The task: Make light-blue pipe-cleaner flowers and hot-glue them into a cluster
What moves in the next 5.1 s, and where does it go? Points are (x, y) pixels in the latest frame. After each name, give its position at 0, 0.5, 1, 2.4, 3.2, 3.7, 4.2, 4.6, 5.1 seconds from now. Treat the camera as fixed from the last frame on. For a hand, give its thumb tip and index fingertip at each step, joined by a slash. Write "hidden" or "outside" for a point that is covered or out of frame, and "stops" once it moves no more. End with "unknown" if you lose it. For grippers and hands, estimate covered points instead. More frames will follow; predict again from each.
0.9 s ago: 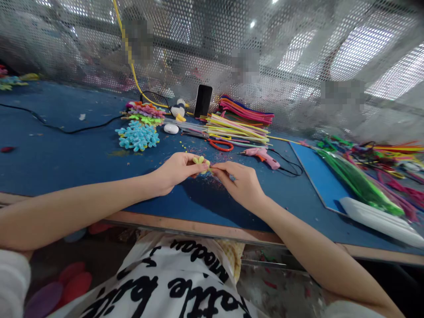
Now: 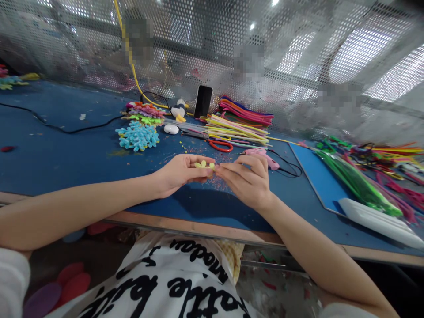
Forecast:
left hand: (217, 172)/(215, 164) (216, 170)/(213, 157) (213, 173)/(209, 158) (213, 165)/(208, 157) (213, 174)/(210, 160) (210, 173)/(209, 156) (216, 176)/(204, 158) (211, 171)/(202, 151) (212, 174)/(206, 150)
right hand: (220, 172)/(215, 171) (215, 167)/(216, 175) (219, 171)/(212, 169) (217, 168)/(215, 171) (220, 171)/(213, 168) (211, 172)/(213, 179) (207, 178)/(215, 185) (213, 168)/(210, 174) (214, 167)/(217, 176)

